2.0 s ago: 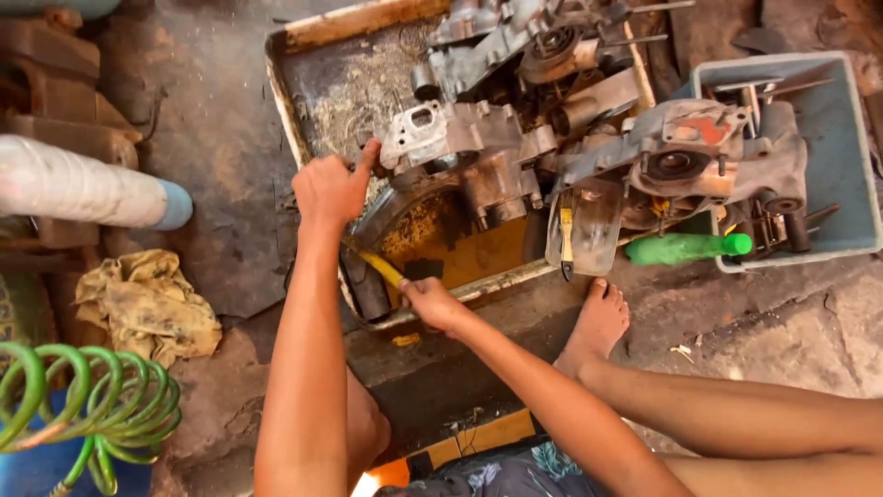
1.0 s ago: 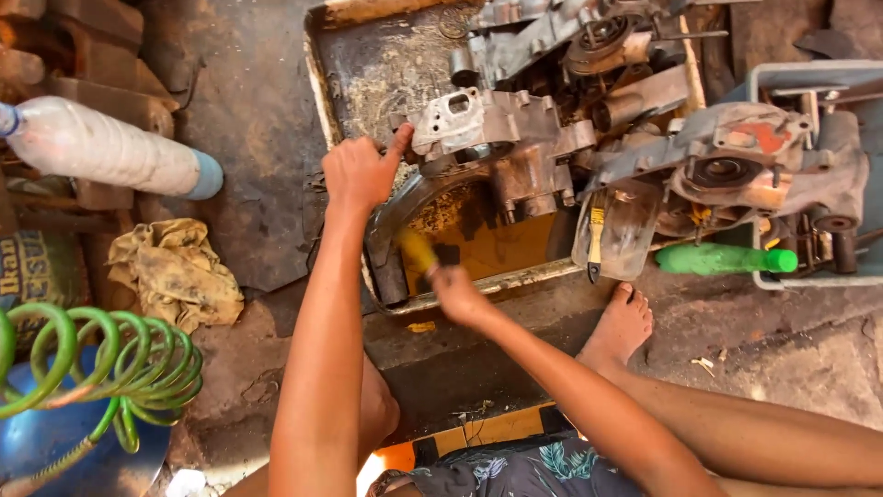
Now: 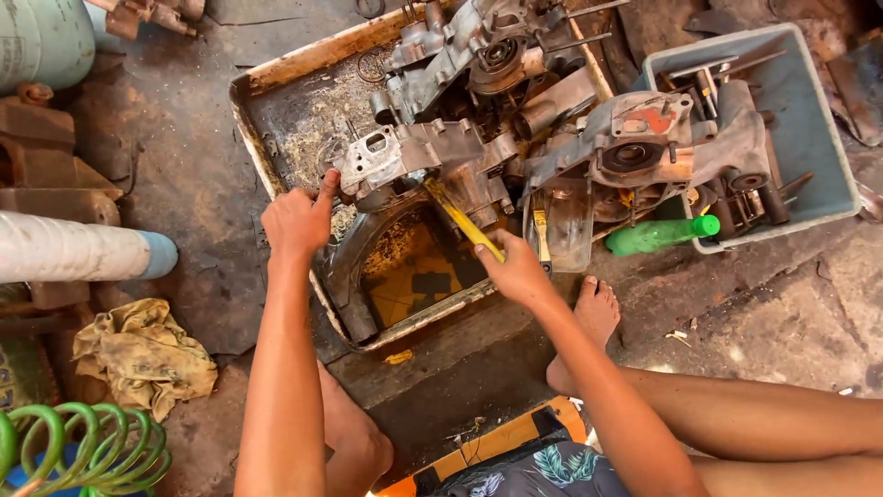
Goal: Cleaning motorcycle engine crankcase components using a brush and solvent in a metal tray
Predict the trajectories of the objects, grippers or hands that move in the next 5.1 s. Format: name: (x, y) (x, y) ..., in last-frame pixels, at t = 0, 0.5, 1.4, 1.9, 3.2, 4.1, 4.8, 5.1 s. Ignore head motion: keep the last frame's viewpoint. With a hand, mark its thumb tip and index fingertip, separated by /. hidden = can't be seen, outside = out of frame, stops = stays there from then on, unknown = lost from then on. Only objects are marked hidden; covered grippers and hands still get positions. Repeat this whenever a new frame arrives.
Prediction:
yellow-handled wire brush: (465, 224) (445, 220) (413, 230) (407, 237) (396, 210) (387, 213) stops
right hand: (478, 250)/(480, 244) (440, 250)/(445, 234) (419, 267)/(410, 248) (418, 278)/(407, 256) (394, 228)/(392, 227) (386, 219)/(381, 221) (378, 222)/(375, 218) (378, 221)/(367, 222)

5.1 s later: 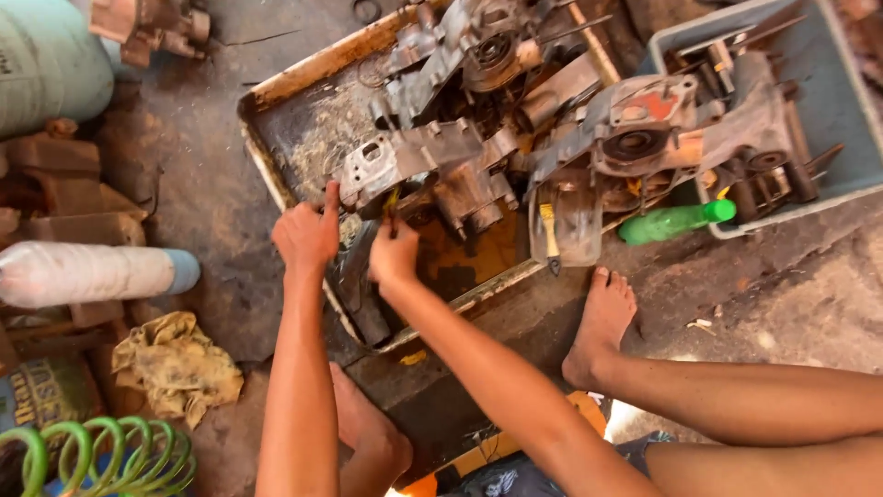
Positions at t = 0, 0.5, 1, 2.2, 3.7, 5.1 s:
yellow-handled wire brush: (392, 213) (398, 219) (392, 218) (396, 218) (416, 225) (428, 217)
right hand: (382, 223)/(373, 225) (396, 231)/(388, 232) (389, 241)/(373, 249) (396, 227)/(384, 238) (422, 258)/(416, 235) (440, 255)/(432, 226)

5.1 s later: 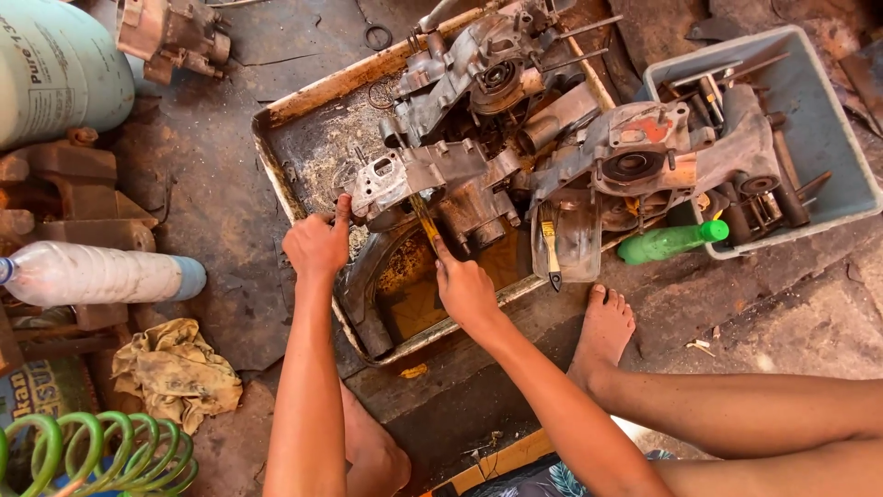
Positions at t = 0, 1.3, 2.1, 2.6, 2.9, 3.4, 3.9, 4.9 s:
yellow-handled wire brush: (430, 231) (424, 224) (422, 226) (410, 232) (406, 238) (415, 231) (414, 222) (401, 224)
left hand: (345, 193)/(340, 238) (346, 194)/(337, 234) (347, 193)/(335, 233) (344, 191)/(334, 231) (345, 192)/(334, 234) (341, 188)/(335, 240) (332, 198)/(327, 241) (330, 194)/(323, 222)
right hand: (441, 267)/(433, 239) (434, 242)/(428, 230) (429, 255)/(421, 235) (411, 259)/(405, 242) (407, 268)/(403, 245) (418, 258)/(413, 244) (415, 242)/(414, 232) (409, 253)/(404, 239)

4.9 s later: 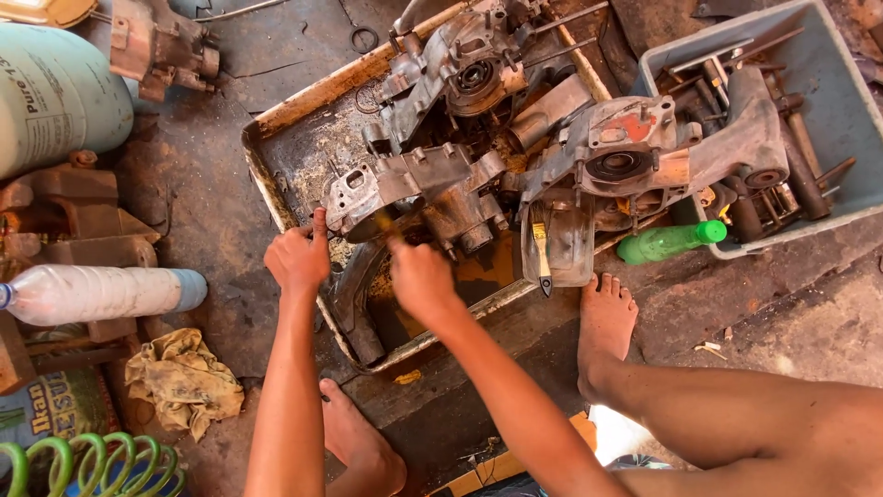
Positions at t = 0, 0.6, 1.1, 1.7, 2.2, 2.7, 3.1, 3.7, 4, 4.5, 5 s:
yellow-handled wire brush: (390, 232) (411, 236) (408, 249) (404, 248) (411, 245) (401, 254) (413, 256) (391, 280) (353, 187) (363, 184) (394, 216)
grey crankcase half with curved arm: (397, 199) (397, 200) (403, 201) (406, 201) (405, 203) (409, 200) (403, 203) (411, 202) (419, 200) (408, 202) (411, 203)
left hand: (320, 204)/(318, 231) (320, 208)/(319, 230) (326, 206)/(324, 234) (336, 206)/(330, 234) (333, 205)/(328, 231) (333, 204)/(330, 231) (332, 206)/(326, 231) (335, 202)/(326, 225) (328, 204)/(336, 225) (329, 202)/(344, 227) (334, 208)/(347, 229)
right hand: (398, 261)/(394, 247) (408, 256)/(403, 239) (401, 280)/(406, 283) (408, 259)/(397, 282) (416, 234)/(406, 259) (409, 253)/(398, 278) (412, 236)/(404, 271) (409, 322)/(406, 291) (378, 218)/(367, 198) (396, 217)/(380, 192) (439, 241)/(418, 226)

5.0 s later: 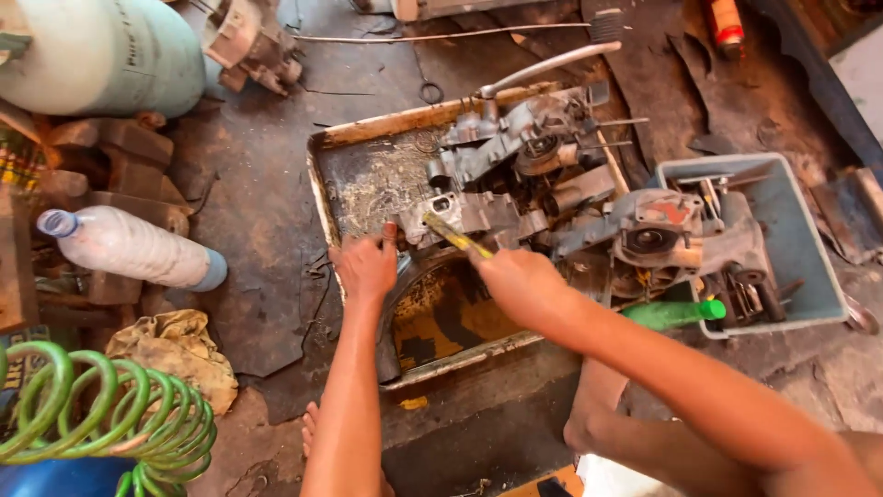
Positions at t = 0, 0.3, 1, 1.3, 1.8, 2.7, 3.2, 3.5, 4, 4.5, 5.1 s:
yellow-handled wire brush: (459, 240) (471, 231) (486, 186) (476, 194) (432, 219) (436, 213) (458, 169) (444, 197) (429, 199) (440, 189) (470, 194)
left hand: (392, 222)/(388, 245) (387, 222)/(385, 242) (374, 223)/(376, 255) (370, 227)/(372, 247) (364, 231)/(365, 255) (362, 231)/(355, 260) (357, 238)/(348, 261) stops
right hand: (496, 271)/(478, 254) (514, 257)/(480, 238) (512, 212)/(499, 205) (509, 211)/(510, 189) (464, 220)/(469, 214) (461, 200)/(464, 198) (475, 159)/(478, 146) (445, 172)/(472, 168) (436, 188)/(441, 179) (453, 178)/(462, 168) (482, 192)/(489, 177)

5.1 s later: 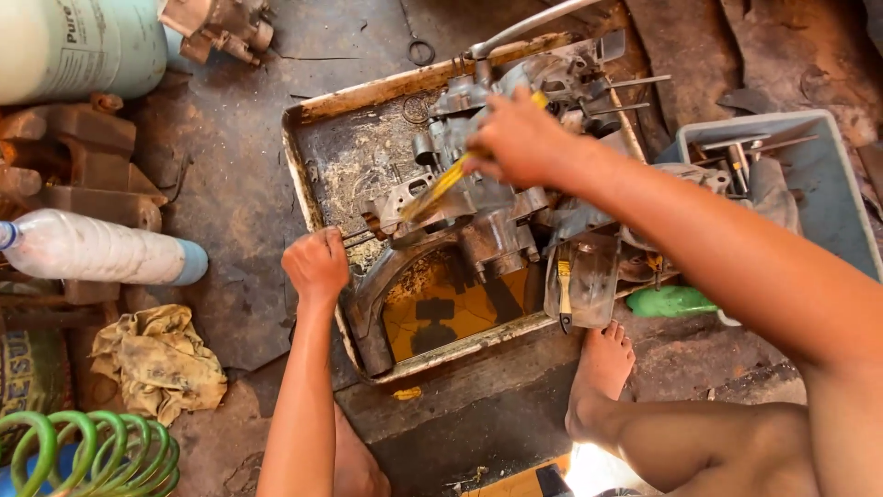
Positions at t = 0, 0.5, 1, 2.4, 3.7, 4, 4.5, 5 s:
yellow-handled wire brush: (453, 174) (499, 181) (507, 182) (447, 184) (423, 209) (399, 174) (376, 220) (371, 239)
grey crankcase half with curved arm: (441, 224) (441, 216) (456, 210) (437, 239) (436, 238) (432, 241) (418, 249) (418, 255)
left hand: (332, 228)/(333, 250) (332, 223)/(328, 243) (348, 213)/(340, 220) (336, 242)/(334, 260) (329, 241)/(336, 261) (324, 244)/(330, 253) (316, 246)/(332, 269) (320, 246)/(335, 267)
right hand: (465, 172)/(473, 154) (544, 227)/(516, 182) (528, 226)/(519, 192) (494, 215)/(475, 184) (472, 204)/(454, 193) (440, 154)/(408, 152) (401, 201)/(380, 185) (376, 206)/(366, 202)

